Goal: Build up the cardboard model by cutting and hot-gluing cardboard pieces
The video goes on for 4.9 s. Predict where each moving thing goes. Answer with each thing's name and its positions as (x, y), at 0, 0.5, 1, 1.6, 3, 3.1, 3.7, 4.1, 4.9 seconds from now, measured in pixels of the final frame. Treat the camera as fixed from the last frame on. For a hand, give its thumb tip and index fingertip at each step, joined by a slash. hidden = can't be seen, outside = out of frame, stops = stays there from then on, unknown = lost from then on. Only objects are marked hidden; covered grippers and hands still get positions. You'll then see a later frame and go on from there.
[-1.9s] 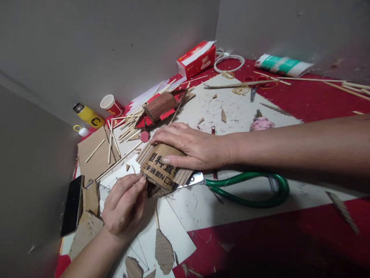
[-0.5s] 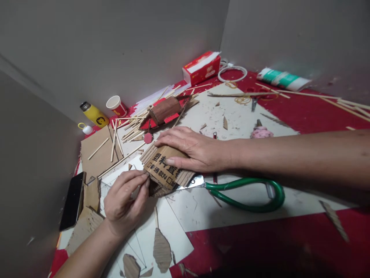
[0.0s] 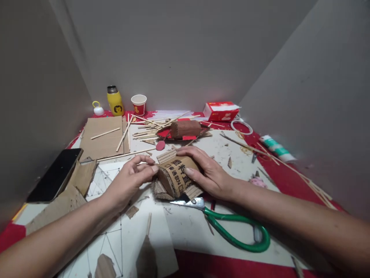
cardboard boat model with printed characters: (176, 177) (175, 179) (175, 179) (175, 180) (179, 180) (179, 180) (188, 186) (174, 149) hidden
left hand: (160, 166)/(155, 164) (166, 170)/(158, 167) (166, 170)/(160, 168) (170, 177)/(166, 165) (168, 172)/(175, 168) (162, 169)/(174, 166) (167, 176)/(179, 164) (153, 145)/(160, 127) unknown
right hand: (185, 170)/(178, 155) (185, 173)/(177, 158) (186, 173)/(177, 159) (185, 174)/(177, 159) (190, 173)/(180, 154) (192, 173)/(181, 151) (199, 175)/(186, 140) (268, 195)/(265, 172) unknown

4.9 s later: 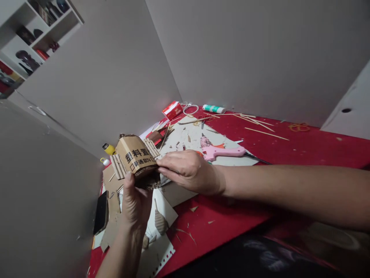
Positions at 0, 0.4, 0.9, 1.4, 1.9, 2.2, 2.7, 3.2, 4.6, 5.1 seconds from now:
cardboard boat model with printed characters: (136, 159) (141, 156) (143, 154) (147, 157) (164, 174) (171, 175) (163, 174) (161, 177) (155, 169) (153, 171)
left hand: (130, 168)/(133, 153) (137, 163)/(139, 151) (144, 164)/(141, 149) (152, 163)/(143, 151) (145, 168)/(156, 162) (145, 167)/(161, 166) (146, 172)/(149, 163) (147, 176)/(150, 167) (144, 173)/(143, 167) (148, 178)/(144, 171)
right hand: (158, 169)/(157, 170) (161, 166)/(160, 162) (163, 175)/(158, 150) (158, 164)/(158, 158) (165, 156)/(156, 144) (178, 175)/(164, 158) (172, 175)/(167, 162) (171, 184)/(167, 174) (226, 157)/(220, 154) unknown

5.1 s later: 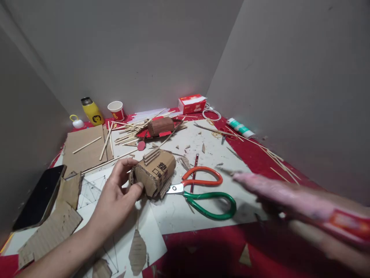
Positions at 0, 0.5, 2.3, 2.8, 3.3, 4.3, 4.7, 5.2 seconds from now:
cardboard boat model with printed characters: (154, 172) (158, 174) (160, 175) (161, 176) (173, 185) (175, 186) stops
pink hot glue gun: hidden hidden (228, 221) (235, 157) (240, 166) stops
left hand: (144, 180)/(138, 165) (149, 184)/(142, 168) (150, 179)/(141, 168) (149, 183)/(141, 170) (157, 191)/(152, 175) (163, 195)/(155, 174) (164, 194)/(154, 174) (166, 195)/(154, 175)

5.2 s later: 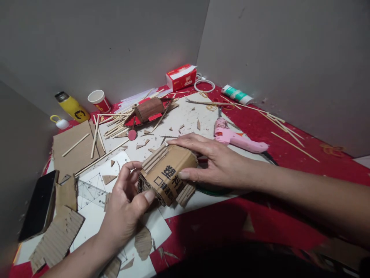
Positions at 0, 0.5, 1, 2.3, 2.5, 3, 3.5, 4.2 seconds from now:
cardboard boat model with printed characters: (168, 175) (168, 173) (168, 172) (165, 177) (165, 180) (165, 180) (162, 193) (135, 161)
left hand: (156, 186)/(144, 166) (155, 190)/(146, 165) (158, 189)/(147, 165) (148, 186)/(147, 164) (148, 186)/(147, 166) (149, 187)/(147, 168) (143, 173)/(158, 167) (116, 160)/(132, 150)
right hand: (177, 175)/(167, 145) (177, 171)/(167, 143) (178, 171)/(168, 143) (188, 180)/(170, 140) (189, 182)/(171, 141) (190, 183)/(171, 144) (184, 181)/(167, 144) (186, 166)/(173, 146)

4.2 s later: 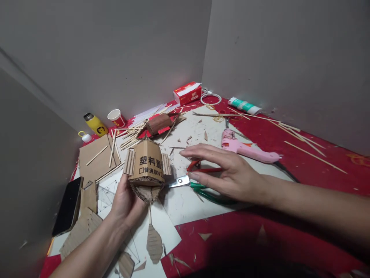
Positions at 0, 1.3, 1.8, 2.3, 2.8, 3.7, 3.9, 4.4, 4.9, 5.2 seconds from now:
cardboard boat model with printed characters: (147, 169) (164, 195) (168, 151) (167, 169) (167, 166) (175, 168) (176, 177) (161, 197) (114, 207) (119, 247)
scissors with orange and green handles: (194, 180) (194, 180) (194, 180) (194, 180) (194, 180) (194, 180) (194, 180) (194, 180) (194, 184) (200, 189)
left hand: (132, 168)/(145, 160) (147, 177)/(159, 181) (133, 167)/(141, 160) (135, 165)/(145, 163) (148, 173)/(155, 166) (147, 168)/(160, 173) (152, 173)/(162, 170) (150, 180)/(168, 172) (85, 215)/(114, 181) (74, 262)/(116, 208)
right hand: (191, 173)/(179, 156) (192, 189)/(172, 150) (188, 158)/(184, 136) (185, 174)/(180, 140) (187, 156)/(180, 136) (178, 147)/(172, 135) (171, 150)/(165, 141) (164, 157)/(148, 138) (225, 190)/(209, 182) (231, 189)/(221, 181)

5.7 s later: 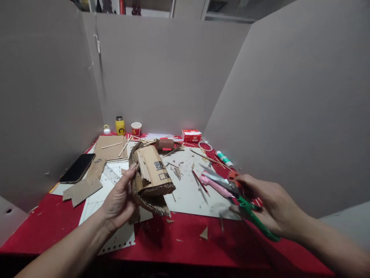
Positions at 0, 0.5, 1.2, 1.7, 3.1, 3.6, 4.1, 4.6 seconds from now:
cardboard boat model with printed characters: (151, 177) (154, 179) (152, 177) (153, 176) (155, 179) (148, 170) (142, 162) (148, 157)
scissors with orange and green handles: (236, 193) (206, 181) (191, 171) (189, 170) (190, 168) (193, 170) (192, 186) (184, 188)
left hand: (138, 165)/(144, 160) (146, 166)/(154, 166) (147, 165)/(151, 164) (147, 166)/(152, 165) (151, 166)/(157, 167) unknown
right hand: (231, 202)/(231, 187) (214, 186)/(209, 177) (202, 176)/(200, 171) (205, 176)/(205, 175) (210, 175)/(208, 175) (216, 172)/(209, 176) (208, 185)/(205, 189) unknown

